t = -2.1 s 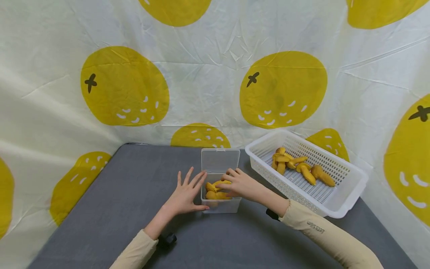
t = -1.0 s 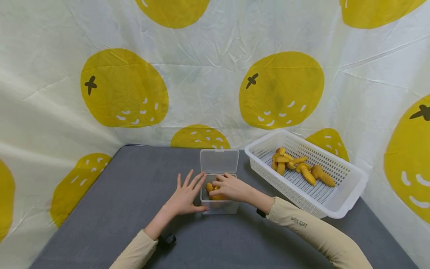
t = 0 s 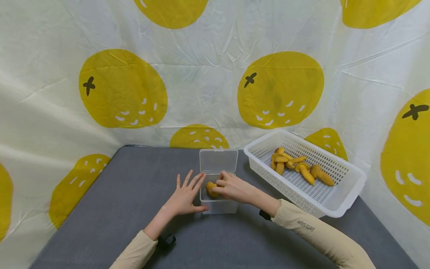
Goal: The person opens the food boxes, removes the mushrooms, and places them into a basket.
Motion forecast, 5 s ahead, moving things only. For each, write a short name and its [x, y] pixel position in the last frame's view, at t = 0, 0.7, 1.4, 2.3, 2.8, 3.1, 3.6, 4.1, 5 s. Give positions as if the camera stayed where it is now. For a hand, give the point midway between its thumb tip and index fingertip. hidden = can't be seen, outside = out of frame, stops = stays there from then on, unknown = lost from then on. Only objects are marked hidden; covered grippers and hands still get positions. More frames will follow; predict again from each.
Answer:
yellow-brown mushroom: [219, 193] [234, 180] [269, 159] [295, 146] [288, 142] [287, 141] [287, 150] stops
right hand: [221, 194] [238, 185] [273, 163] [300, 149] [294, 146] [292, 145] [293, 145] [286, 153] [264, 173]

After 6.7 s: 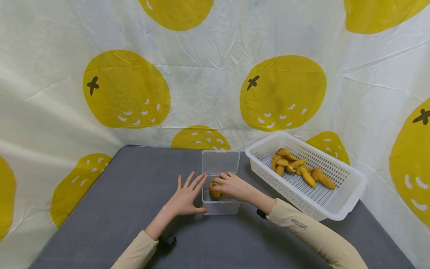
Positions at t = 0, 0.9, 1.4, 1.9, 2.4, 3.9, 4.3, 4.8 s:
yellow-brown mushroom: [218, 190] [220, 194] [222, 195] [223, 192] [223, 179] [279, 158] [289, 165] [292, 169]
right hand: [220, 195] [221, 196] [221, 196] [222, 192] [223, 187] [281, 158] [291, 160] [296, 165]

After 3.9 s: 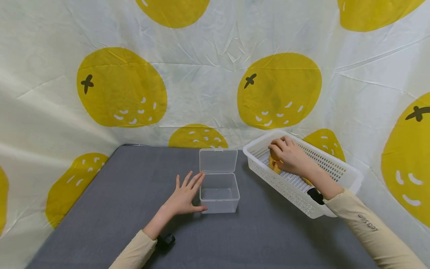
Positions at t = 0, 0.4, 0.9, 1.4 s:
yellow-brown mushroom: [277, 155] [287, 162] [289, 166] [287, 173]
right hand: [278, 155] [289, 157] [294, 162] [297, 166]

